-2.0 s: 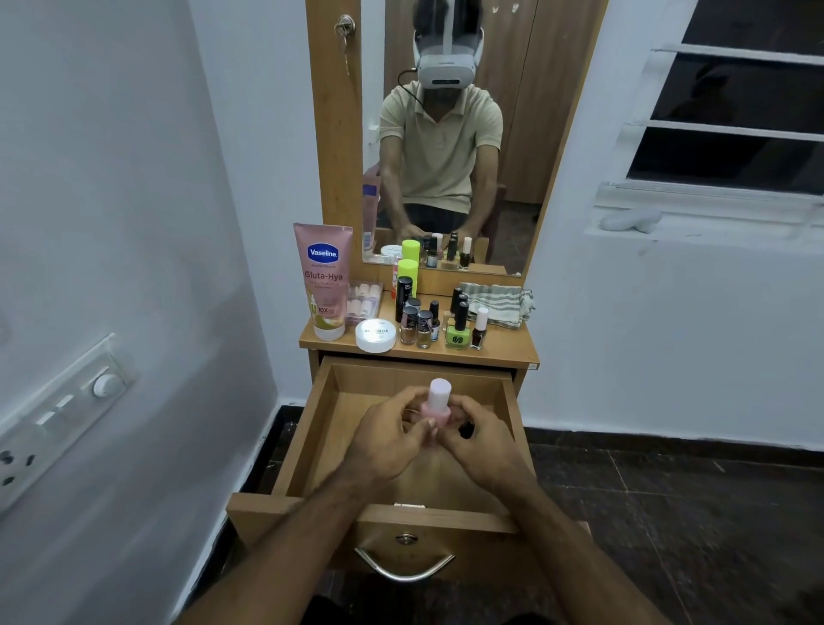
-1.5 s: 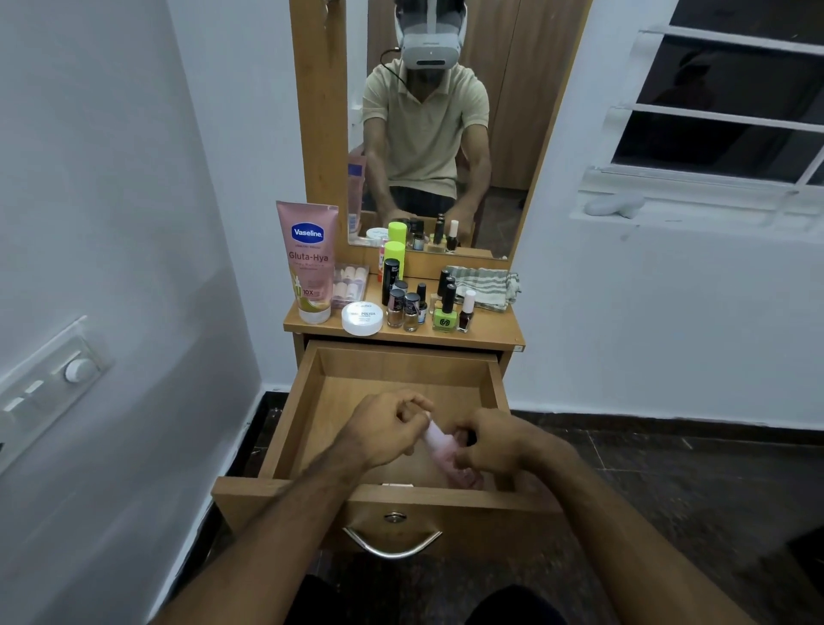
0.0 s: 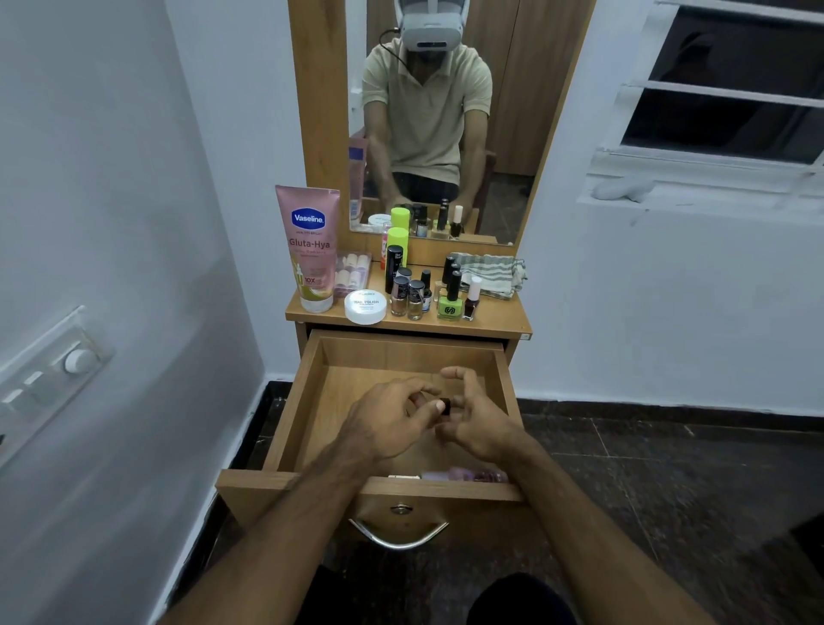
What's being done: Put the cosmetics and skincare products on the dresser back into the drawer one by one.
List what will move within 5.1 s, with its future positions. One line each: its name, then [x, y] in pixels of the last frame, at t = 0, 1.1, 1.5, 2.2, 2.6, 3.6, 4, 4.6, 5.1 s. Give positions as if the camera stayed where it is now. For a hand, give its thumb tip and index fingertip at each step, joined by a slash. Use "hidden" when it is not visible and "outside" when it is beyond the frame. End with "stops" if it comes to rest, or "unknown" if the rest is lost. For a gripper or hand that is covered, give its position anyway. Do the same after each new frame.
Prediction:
small black-capped nail polish: [440, 407] [431, 407] [458, 394] [481, 366] stops
dark nail polish with white cap: [471, 300] [471, 300] [471, 300] [471, 300] [471, 300] [471, 300] [471, 300] [438, 367] [449, 378]
left hand: [440, 403]/[441, 390] [423, 395]/[433, 390] [423, 392]/[423, 376] [420, 394]/[421, 374] [420, 395]/[419, 373] [421, 396]/[420, 374] [421, 395]/[421, 376] [438, 392]/[432, 368] [437, 398]/[431, 370]
right hand: [440, 435]/[441, 375] [428, 413]/[437, 400] [459, 392]/[454, 377] [482, 358]/[478, 350] [486, 359]/[483, 351] [482, 345]/[484, 352] [482, 291]/[472, 269] [439, 349]/[437, 341] [446, 361]/[454, 360]

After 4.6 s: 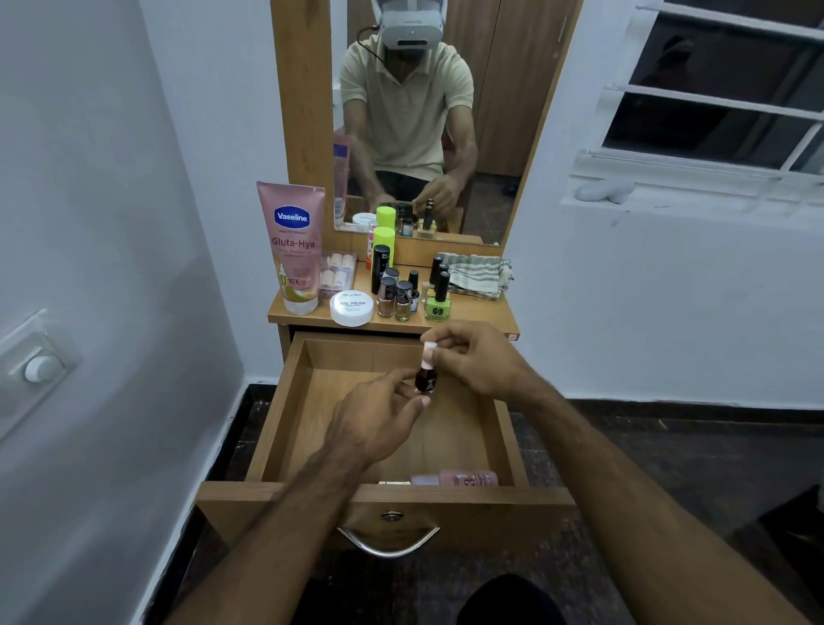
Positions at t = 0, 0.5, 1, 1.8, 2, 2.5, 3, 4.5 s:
dark nail polish with white cap: [426, 370] [438, 381] [470, 384] stops
green nail polish: [438, 303] [438, 303] [438, 303] [438, 303] [436, 306] [416, 376] [444, 380] [445, 370]
amber nail polish with black cap: [434, 286] [434, 286] [434, 286] [434, 286] [434, 286] [434, 286] [434, 286] [441, 310]
left hand: [427, 395]/[420, 371] [426, 401]/[419, 372] [414, 398]/[413, 373] [412, 399]/[413, 374] [412, 400]/[412, 374] [420, 385]/[409, 373] [412, 391]/[396, 360] [406, 395]/[402, 374]
right hand: [427, 352]/[425, 344] [435, 364]/[442, 362] [472, 375]/[471, 371] [444, 291]/[446, 256] [442, 291]/[439, 271] [416, 347]/[416, 344] [438, 356]/[438, 352] [451, 284]/[451, 267]

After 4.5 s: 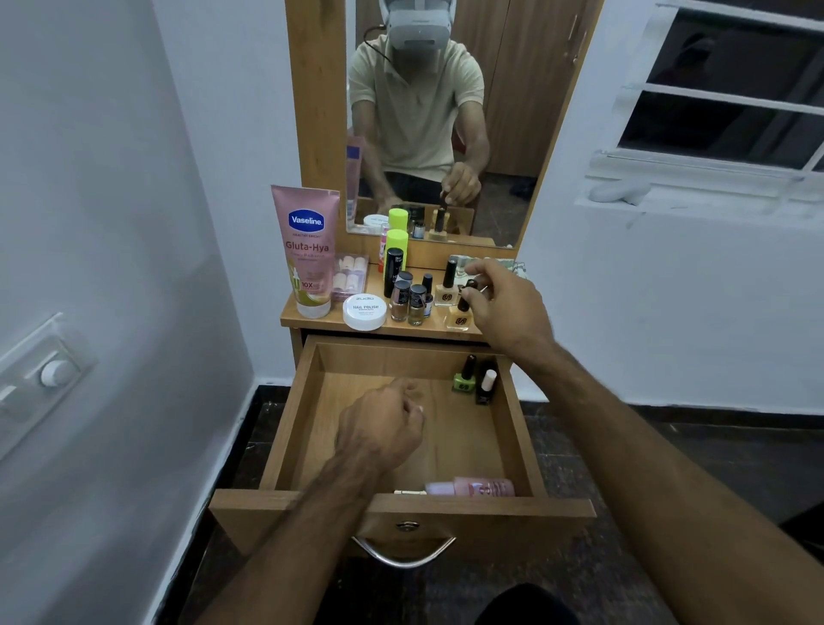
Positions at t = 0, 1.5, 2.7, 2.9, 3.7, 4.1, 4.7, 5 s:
amber nail polish with black cap: [458, 316] [460, 387] stops
beige nail polish with black cap: [447, 290] [447, 290] [439, 388] [461, 402] stops
gold glitter nail polish: [417, 308] [417, 308] [417, 308] [417, 308] [417, 308] [417, 308] [426, 336] [426, 369]
left hand: [420, 401]/[416, 379] [425, 402]/[421, 379] [439, 398]/[427, 386] [432, 398]/[417, 367] [426, 397]/[420, 370] [425, 397]/[421, 369] [419, 385]/[411, 356] [425, 384]/[420, 382]
right hand: [467, 289]/[466, 271] [459, 297]/[452, 246] [449, 359]/[441, 354] [468, 377]/[456, 375] [476, 376]/[464, 361] [431, 314]/[422, 271] [429, 322]/[431, 306] [429, 358]/[424, 347]

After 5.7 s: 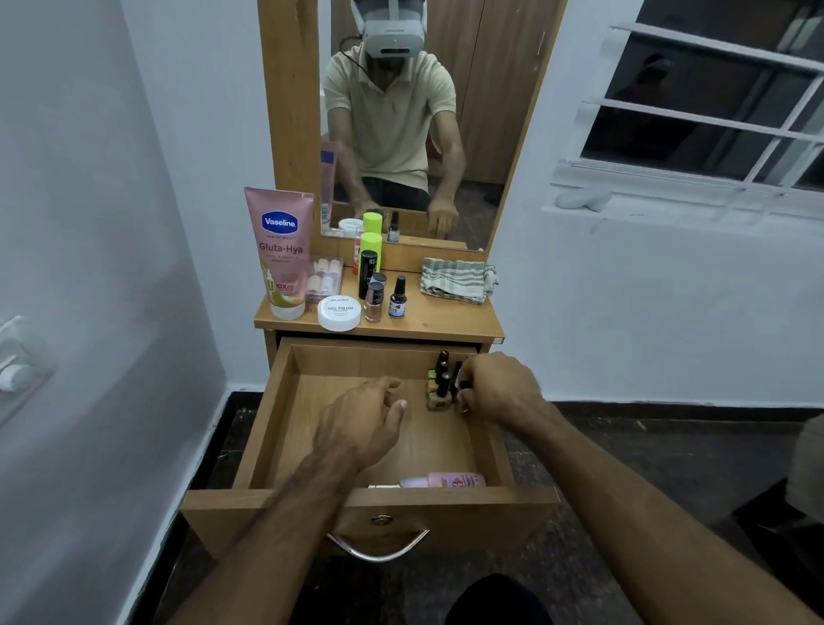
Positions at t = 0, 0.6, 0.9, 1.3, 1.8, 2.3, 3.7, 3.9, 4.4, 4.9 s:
rose glitter nail polish: [373, 304] [373, 304] [373, 304] [373, 304] [386, 325] [392, 365] [462, 412] stops
dark bottle with blue-white label: [398, 300] [398, 300] [398, 300] [398, 300] [398, 300] [398, 300] [398, 300] [398, 300] [398, 300] [400, 318]
left hand: [404, 397]/[400, 375] [404, 397]/[399, 375] [402, 396]/[398, 375] [400, 395]/[398, 376] [395, 389]/[378, 351] [395, 375]/[389, 367] [404, 396]/[398, 373] [402, 396]/[398, 373] [399, 392]/[396, 368] [398, 388]/[391, 360]
right hand: [465, 393]/[464, 388] [465, 391]/[465, 389] [466, 382]/[457, 385] [380, 316]/[373, 270] [384, 313]/[385, 297] [387, 354]/[389, 345] [463, 407]/[461, 394] [462, 406]/[460, 392] [408, 306]/[397, 256] [413, 297]/[406, 287]

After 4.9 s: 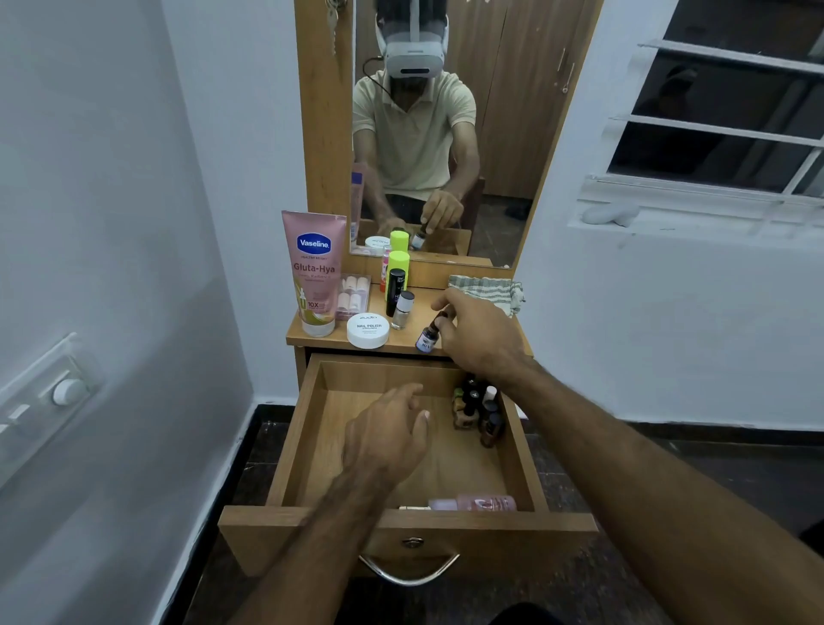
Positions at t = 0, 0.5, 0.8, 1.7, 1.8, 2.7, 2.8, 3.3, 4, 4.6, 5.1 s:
dark bottle with blue-white label: [429, 336] [429, 396] [434, 402] [468, 431] stops
clear bottle with silver cap: [402, 309] [402, 309] [402, 309] [402, 309] [402, 309] [416, 342] [427, 370] [446, 409] [495, 446] stops
left hand: [427, 406]/[420, 378] [436, 403]/[425, 392] [442, 409]/[428, 399] [428, 410]/[429, 393] [428, 410]/[430, 394] [422, 402]/[408, 368] [432, 402]/[420, 372] [449, 419]/[439, 393] [436, 417]/[431, 390] [434, 416]/[430, 390] [432, 415]/[430, 396]
right hand: [442, 315]/[435, 305] [438, 369]/[434, 373] [439, 375]/[439, 378] [474, 413]/[468, 403] [465, 402]/[463, 393] [422, 328]/[425, 313] [432, 351]/[428, 343] [443, 387]/[457, 389] [500, 436]/[489, 422] [497, 445]/[488, 428] [460, 376]/[457, 359]

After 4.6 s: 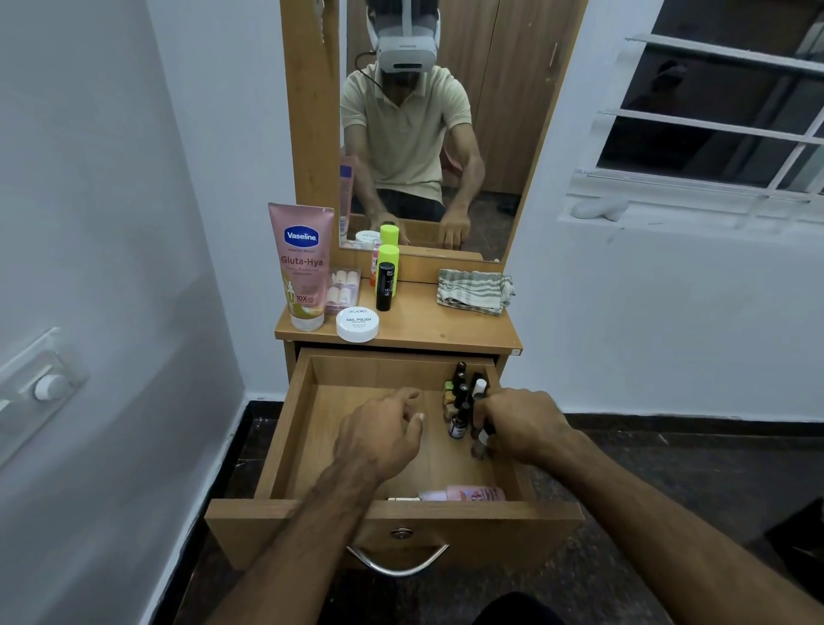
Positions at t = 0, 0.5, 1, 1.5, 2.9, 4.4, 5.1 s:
black cosmetic tube: [385, 286] [385, 286] [383, 289] [429, 351] [432, 380] stops
neon green bottle: [389, 262] [389, 262] [389, 262] [389, 262] [381, 268] [418, 382] [434, 403]
left hand: [423, 409]/[420, 383] [421, 408]/[419, 389] [421, 400]/[422, 380] [404, 405]/[409, 402] [398, 389]/[403, 387] [427, 396]/[412, 378] [400, 393]/[395, 357]
right hand: [486, 436]/[478, 421] [449, 368]/[446, 352] [403, 297]/[378, 255] [431, 330]/[433, 321] [392, 294]/[382, 235] [414, 376]/[410, 352] [423, 399]/[436, 378]

